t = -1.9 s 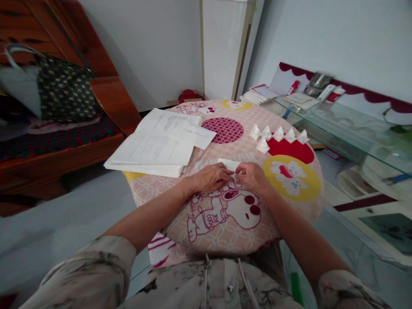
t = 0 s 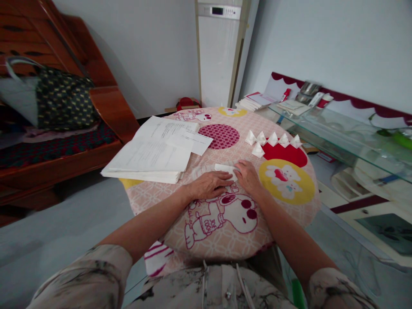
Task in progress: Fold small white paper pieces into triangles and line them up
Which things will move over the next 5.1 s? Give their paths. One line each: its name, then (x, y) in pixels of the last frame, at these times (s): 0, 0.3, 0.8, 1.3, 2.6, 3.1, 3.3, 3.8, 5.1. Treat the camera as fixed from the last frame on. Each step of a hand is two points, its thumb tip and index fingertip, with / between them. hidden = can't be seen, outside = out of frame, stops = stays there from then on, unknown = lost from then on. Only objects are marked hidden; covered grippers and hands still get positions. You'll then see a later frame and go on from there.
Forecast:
left hand: (226, 191)/(234, 184) (226, 191)/(235, 184) (226, 191)/(234, 185) (227, 191)/(234, 185) (227, 191)/(234, 185) (227, 191)/(234, 186) (227, 191)/(235, 187) (227, 191)/(231, 190) (230, 188)/(231, 176)
right hand: (235, 170)/(232, 168) (236, 169)/(232, 166) (236, 169)/(232, 168) (235, 170)/(230, 168) (235, 170)/(231, 167) (233, 173)/(231, 179) (233, 174)/(232, 180) (232, 178)/(229, 182) (242, 169)/(242, 175)

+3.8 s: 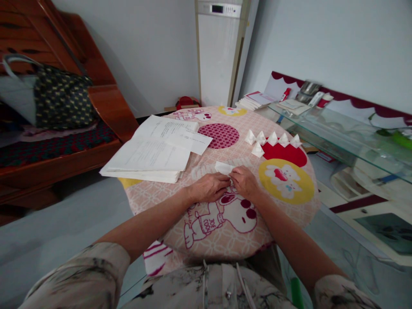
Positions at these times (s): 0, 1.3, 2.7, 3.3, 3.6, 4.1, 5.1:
left hand: (227, 191)/(230, 190) (229, 188)/(230, 176) (229, 189)/(231, 180) (229, 189)/(229, 180) (223, 181)/(218, 177) (211, 163)/(211, 166) (223, 177)/(221, 173)
right hand: (232, 178)/(229, 181) (241, 168)/(242, 175) (242, 176)/(241, 175) (232, 173)/(230, 173) (233, 173)/(230, 173) (222, 180)/(225, 178) (234, 164)/(235, 162)

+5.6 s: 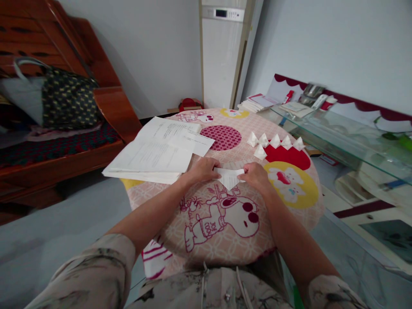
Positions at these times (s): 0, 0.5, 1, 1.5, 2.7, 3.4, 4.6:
left hand: (218, 176)/(218, 173) (218, 174)/(221, 173) (217, 175)/(220, 179) (225, 176)/(223, 175) (226, 180)/(226, 178) (227, 181)/(227, 180) (216, 169)/(215, 171)
right hand: (240, 176)/(244, 177) (242, 175)/(241, 176) (243, 179)/(240, 181) (239, 178)/(241, 183) (233, 176)/(232, 180) (231, 178)/(232, 181) (237, 176)/(237, 179)

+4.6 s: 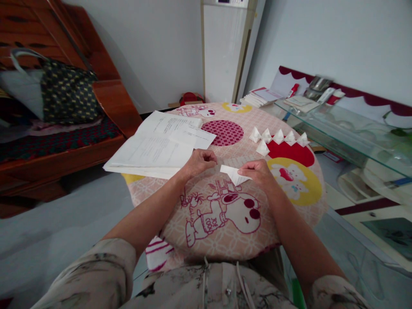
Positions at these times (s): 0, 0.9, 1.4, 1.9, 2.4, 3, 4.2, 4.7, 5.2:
small white folded paper: (235, 174) (228, 175) (227, 173) (228, 173) (230, 162) (227, 160) (223, 162) (225, 165) (226, 167)
left hand: (217, 165)/(216, 166) (224, 168)/(220, 171) (223, 167)/(218, 170) (225, 166)/(219, 169) (222, 156)/(226, 156) (229, 164)/(229, 158) (224, 164)/(225, 164) (225, 162)/(221, 169) (230, 169)/(227, 171)
right hand: (238, 172)/(239, 175) (241, 171)/(239, 174) (241, 166)/(240, 169) (240, 167)/(239, 163) (240, 164)/(239, 159) (233, 166)/(234, 162) (227, 168)/(228, 165) (231, 162)/(230, 164) (230, 168)/(232, 164)

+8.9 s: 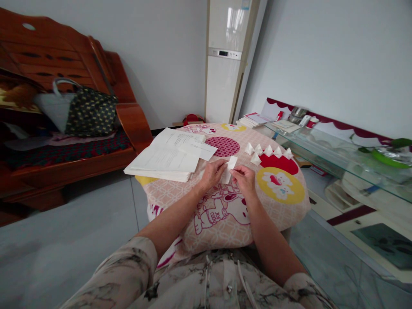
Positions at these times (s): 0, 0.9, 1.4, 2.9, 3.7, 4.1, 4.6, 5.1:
small white folded paper: (229, 169) (231, 175) (228, 176) stops
left hand: (228, 165)/(229, 169) (232, 171)/(231, 173) (230, 169)/(227, 173) (234, 169)/(226, 174) (228, 171)/(221, 176) (225, 171)/(219, 176) (226, 173)/(224, 176) (229, 175)/(225, 174)

